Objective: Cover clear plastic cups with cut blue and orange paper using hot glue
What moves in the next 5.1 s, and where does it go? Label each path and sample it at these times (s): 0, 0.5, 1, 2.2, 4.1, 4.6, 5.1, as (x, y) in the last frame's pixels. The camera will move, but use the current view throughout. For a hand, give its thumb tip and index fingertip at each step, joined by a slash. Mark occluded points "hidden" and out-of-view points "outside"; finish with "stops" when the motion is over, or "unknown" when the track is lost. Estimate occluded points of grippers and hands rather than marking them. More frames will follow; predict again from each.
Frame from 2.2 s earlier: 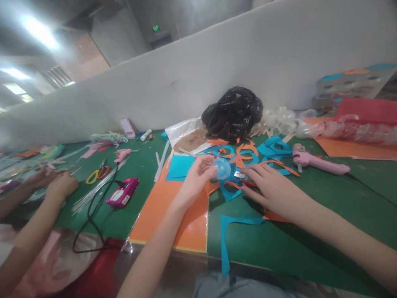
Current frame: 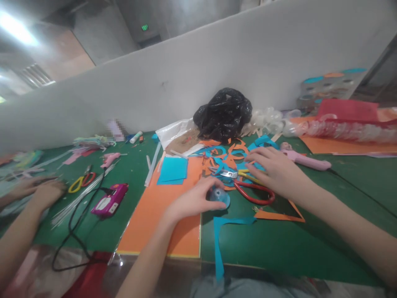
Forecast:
pink hot glue gun: (300, 158) (300, 158) (300, 158) (300, 158) (257, 196) stops
left hand: (227, 208)/(225, 193) (227, 210)/(227, 196) (219, 177)/(217, 163) (208, 161)/(204, 148) stops
right hand: (247, 165)/(245, 165) (266, 129)/(260, 126) unknown

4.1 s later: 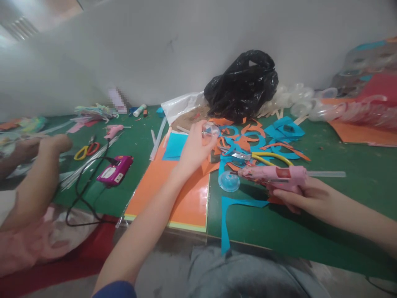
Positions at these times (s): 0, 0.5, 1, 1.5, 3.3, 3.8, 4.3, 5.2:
left hand: (217, 135)/(210, 124) (218, 136)/(212, 125) (218, 135)/(213, 125) (220, 138)/(214, 127) (221, 139)/(216, 128) (222, 139)/(215, 128) (223, 139)/(217, 129) (224, 140)/(218, 130)

